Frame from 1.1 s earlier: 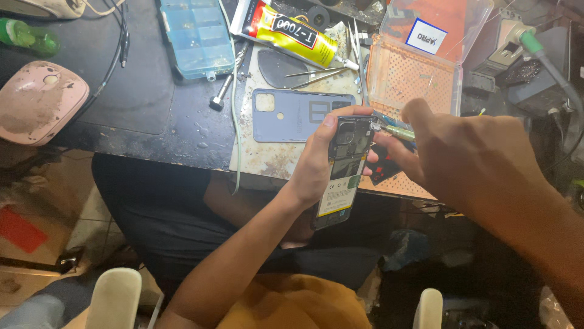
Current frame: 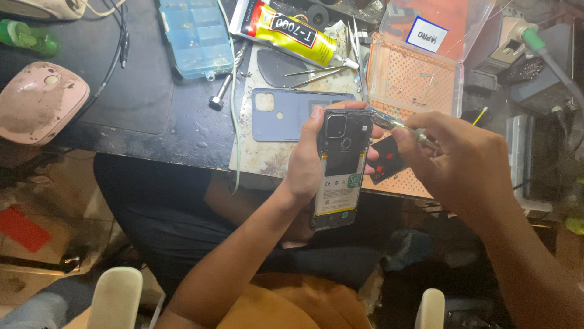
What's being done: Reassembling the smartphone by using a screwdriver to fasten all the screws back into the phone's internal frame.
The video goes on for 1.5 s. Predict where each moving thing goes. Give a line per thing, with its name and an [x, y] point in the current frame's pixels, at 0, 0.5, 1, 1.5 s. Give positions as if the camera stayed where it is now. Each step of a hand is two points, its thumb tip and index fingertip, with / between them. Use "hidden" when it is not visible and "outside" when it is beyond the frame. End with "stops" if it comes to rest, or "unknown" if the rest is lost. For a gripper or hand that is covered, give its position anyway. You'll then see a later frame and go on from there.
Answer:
small metal screwdriver: [408, 131] [409, 135] [393, 130] [387, 126]
left hand: [318, 108]/[364, 107] [328, 113]/[369, 109] [339, 120]/[372, 116] [329, 112]/[368, 110]
right hand: [403, 134]/[408, 126] [407, 134]/[403, 135] [401, 130]/[434, 154] [390, 128]/[430, 147]

